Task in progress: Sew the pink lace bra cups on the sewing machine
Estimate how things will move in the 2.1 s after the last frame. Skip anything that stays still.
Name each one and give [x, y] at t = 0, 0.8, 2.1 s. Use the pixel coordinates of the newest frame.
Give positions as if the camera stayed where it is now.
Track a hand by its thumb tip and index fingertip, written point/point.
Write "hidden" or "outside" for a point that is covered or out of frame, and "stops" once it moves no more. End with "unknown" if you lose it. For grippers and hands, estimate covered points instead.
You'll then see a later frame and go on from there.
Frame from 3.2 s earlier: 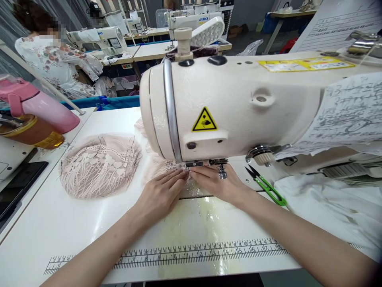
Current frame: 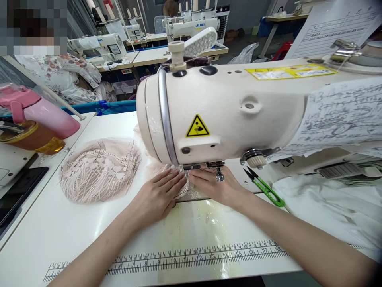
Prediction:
left hand: [176, 194]/[189, 179] [178, 189]/[185, 175] [181, 188]/[189, 176]

